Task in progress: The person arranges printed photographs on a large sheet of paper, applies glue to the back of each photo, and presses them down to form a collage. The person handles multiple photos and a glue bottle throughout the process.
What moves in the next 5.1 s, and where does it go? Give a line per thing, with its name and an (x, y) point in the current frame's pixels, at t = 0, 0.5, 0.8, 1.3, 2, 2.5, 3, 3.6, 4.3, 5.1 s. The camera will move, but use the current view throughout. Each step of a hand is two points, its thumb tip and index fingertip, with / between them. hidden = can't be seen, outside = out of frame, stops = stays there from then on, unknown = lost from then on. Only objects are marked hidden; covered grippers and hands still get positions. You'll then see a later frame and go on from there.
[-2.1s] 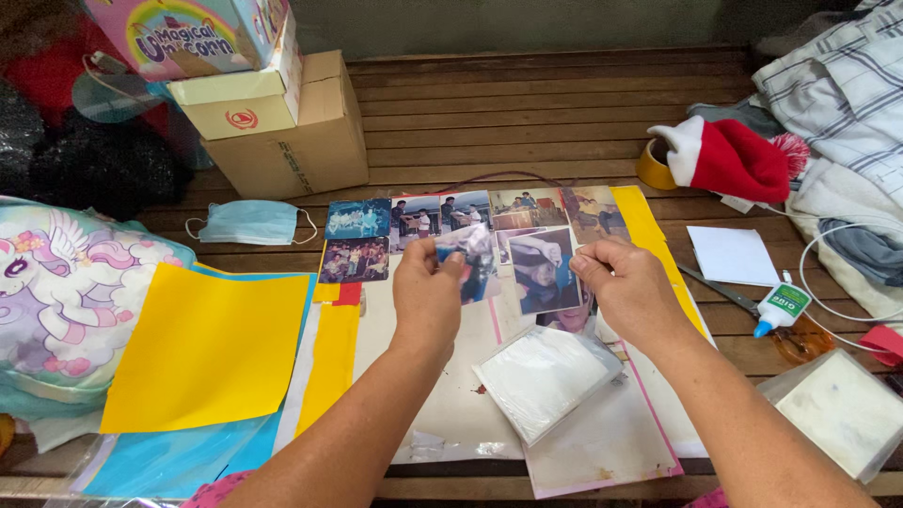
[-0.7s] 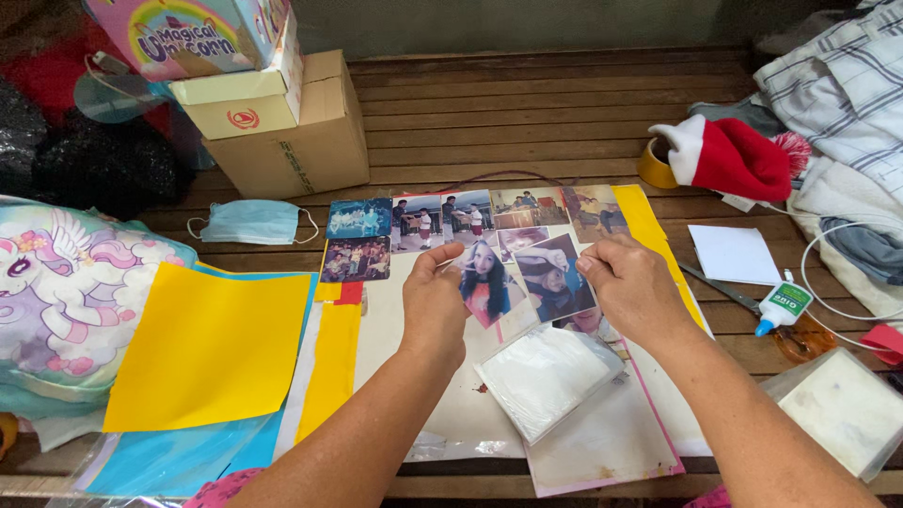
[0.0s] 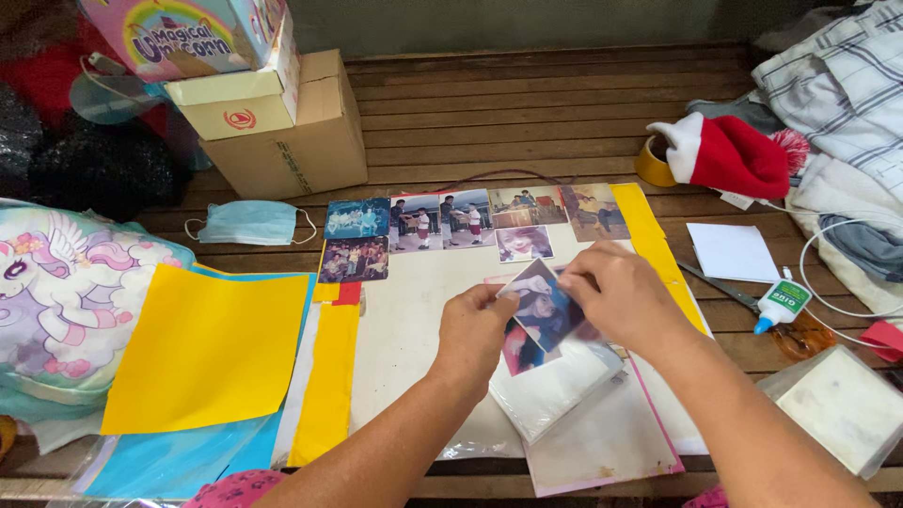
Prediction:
photo of long-haired woman in pink top: (519, 347) (507, 347) (501, 347) (545, 394) (545, 409) stops
white-bordered photo of person in cap: (542, 305) (515, 312) (515, 312) (567, 361) (564, 380) stops
photo of person in sunglasses with handwriting on back: (569, 309) (566, 301) (570, 301) (607, 305) (564, 329) (571, 327) (556, 313) (498, 288) (472, 248) (500, 280)
white glue bottle with blue tip: (782, 303) (782, 303) (782, 303) (782, 303) (782, 303) (771, 300) (754, 302) (749, 275) (616, 235) (590, 304)
left hand: (513, 300)/(519, 298) (492, 291)/(493, 291) (498, 294)/(502, 290) (548, 347)/(536, 317) (583, 306)/(583, 309) (543, 279)/(588, 304) (522, 267)/(577, 286) (463, 259)/(512, 259) (453, 258)/(447, 249) (489, 255)/(477, 245)
right hand: (565, 280)/(569, 278) (572, 275)/(563, 246) (575, 270)/(564, 256) (614, 276)/(608, 265) (607, 286)/(585, 296) (770, 290)/(787, 299) (755, 300)/(794, 298) (741, 269)/(764, 264) (629, 225)/(617, 213) (560, 258)/(555, 267)

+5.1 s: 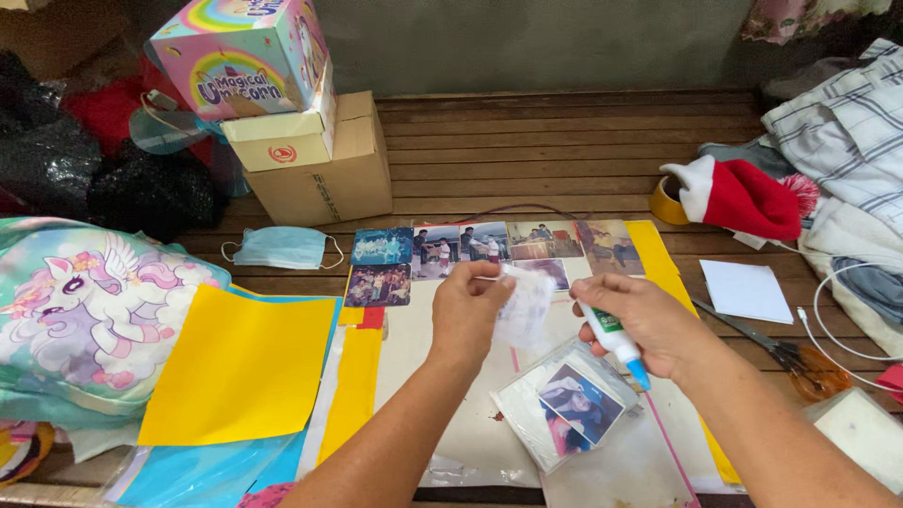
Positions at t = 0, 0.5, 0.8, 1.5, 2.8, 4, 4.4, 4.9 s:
photo of person in sunglasses with handwriting on back: (523, 306) (525, 325) (529, 302) (532, 290) stops
white glue bottle with blue tip: (610, 332) (599, 364) (602, 351) (602, 344) (600, 342) (601, 340) (601, 341) (612, 316)
left hand: (511, 282)/(499, 272) (528, 295)/(521, 283) (464, 269)/(458, 260) (477, 274)/(483, 267) (499, 291)/(500, 277) (499, 289)/(498, 275) (501, 289)/(503, 279) (500, 291)/(505, 282)
right hand: (579, 286)/(573, 295) (553, 326)/(554, 326) (564, 310)/(565, 309) (569, 299)/(568, 300) (569, 300)/(566, 299) (569, 299)/(566, 298) (568, 298)/(565, 298) (604, 285)/(592, 272)

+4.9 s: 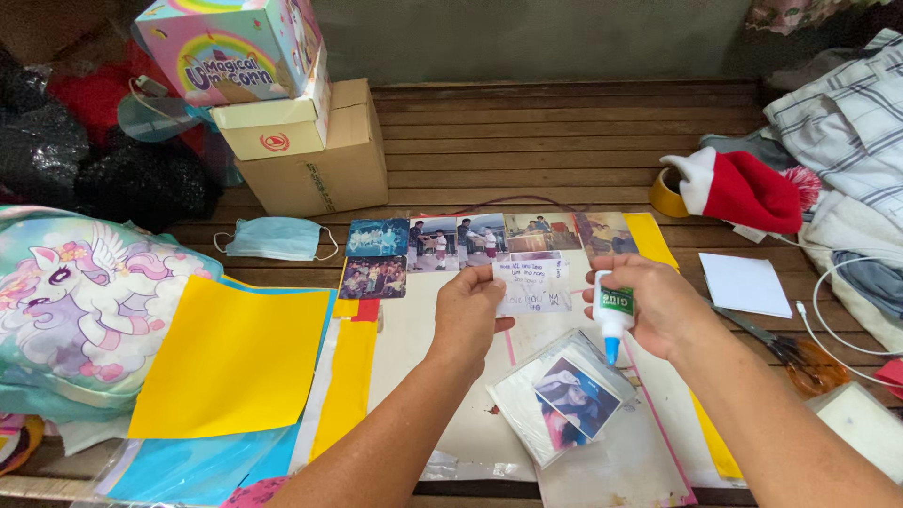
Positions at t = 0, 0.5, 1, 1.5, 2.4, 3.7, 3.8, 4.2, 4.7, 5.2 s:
photo of person in sunglasses with handwriting on back: (532, 285) (534, 283) (536, 287) (539, 288) (561, 306) (566, 311) (568, 311) (568, 311) (571, 312) (540, 291)
white glue bottle with blue tip: (612, 309) (661, 242) (672, 228) (659, 229) (587, 249) (585, 252) (584, 252) (591, 249) (586, 251) (640, 229)
left hand: (500, 283)/(505, 274) (503, 282)/(506, 276) (505, 286)/(509, 281) (508, 286)/(513, 281) (528, 302)/(534, 293) (532, 304)/(535, 296) (532, 305)/(537, 296) (529, 305)/(533, 296) (535, 306)/(540, 298) (504, 287)/(509, 280)
right hand: (605, 279)/(593, 266) (686, 225)/(676, 223) (699, 220)/(681, 224) (678, 222)/(670, 219) (593, 253)/(599, 228) (580, 263)/(595, 231) (581, 262)/(595, 231) (592, 253)/(605, 228) (590, 255)/(601, 230) (649, 224)/(659, 209)

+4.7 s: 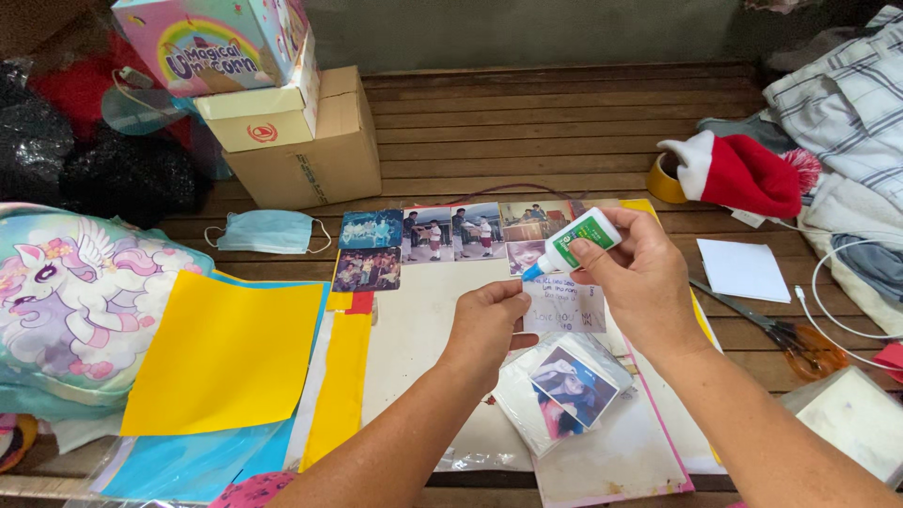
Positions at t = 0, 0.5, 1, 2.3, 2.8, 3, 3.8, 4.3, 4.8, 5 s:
photo of person in sunglasses with handwriting on back: (563, 303) (532, 283) (531, 281) (531, 282) (534, 283) (534, 283) (533, 285) (541, 303) (549, 314) (545, 305)
white glue bottle with blue tip: (577, 241) (633, 216) (625, 218) (628, 217) (618, 222) (616, 221) (647, 206) (782, 315) (765, 319) (765, 319)
left hand: (526, 298)/(532, 290) (495, 279)/(501, 272) (494, 276)/(500, 268) (493, 279)/(497, 270) (496, 280)/(501, 272) (495, 281)/(500, 273) (497, 283)/(500, 274) (506, 289)/(502, 277) (517, 291)/(513, 291) (516, 285)/(516, 285)
right hand: (581, 245)/(592, 220) (640, 212)/(651, 197) (624, 223)/(643, 195) (624, 220)/(645, 192) (614, 226)/(635, 197) (614, 225)/(636, 195) (651, 205)/(661, 185) (783, 301)/(786, 304) (790, 312)/(818, 309) (692, 273)/(696, 273)

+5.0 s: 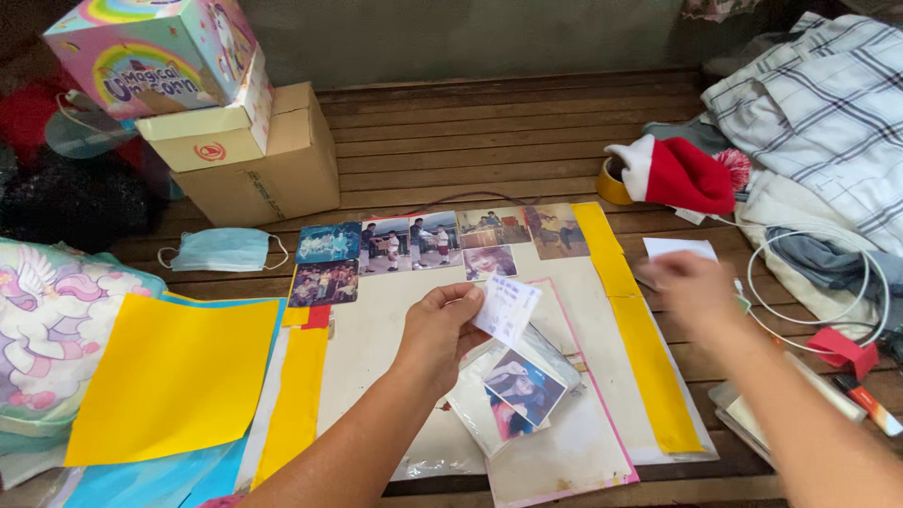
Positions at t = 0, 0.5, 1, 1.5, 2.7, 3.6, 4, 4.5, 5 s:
photo of person in sunglasses with handwriting on back: (505, 310) (455, 284) (420, 274) (408, 263) (511, 266) (581, 226) (578, 228) (579, 224) (586, 227)
left hand: (476, 292)/(477, 292) (453, 291)/(449, 271) (435, 300)/(434, 281) (403, 296)/(412, 293) (494, 281)/(493, 276) (561, 238)/(557, 236) (556, 238)/(552, 235) (561, 234)/(556, 231) (569, 242)/(566, 226)
right hand: (650, 272)/(654, 272) (479, 299)/(470, 288) (452, 296)/(447, 300) (446, 290)/(443, 293) (576, 266)/(576, 273) (610, 228)/(609, 227) (599, 233)/(599, 226) (580, 240)/(588, 226) (582, 243)/(591, 228)

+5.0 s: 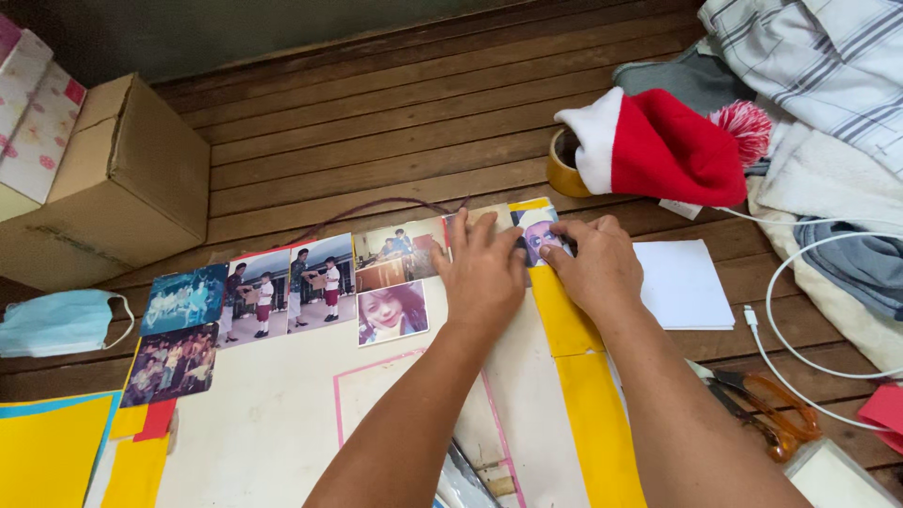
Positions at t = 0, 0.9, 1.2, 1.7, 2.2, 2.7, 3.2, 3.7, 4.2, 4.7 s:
photo of person in sunglasses with handwriting on back: (542, 236) (540, 237) (549, 234) (549, 242) (550, 239) (548, 244) (491, 314) stops
white glue bottle with blue tip: (628, 396) (628, 396) (628, 396) (628, 396) (628, 396) (628, 396) (628, 396) (611, 454) (574, 441) outside
left hand: (521, 256)/(518, 233) (540, 256)/(523, 228) (547, 250)/(549, 211) (532, 240)/(547, 212) (531, 234)/(549, 207) (533, 246)/(547, 202) (429, 317)/(420, 319) (286, 416)/(280, 377) (309, 445)/(307, 437) outside/(390, 456)
right hand: (543, 253)/(556, 230) (547, 251)/(554, 228) (546, 250)/(553, 225) (575, 256)/(555, 230) (583, 268)/(562, 248) (591, 263)/(579, 234) (600, 307)/(609, 271) (612, 402)/(644, 348) (609, 310)/(612, 319) (498, 340)/(508, 329)

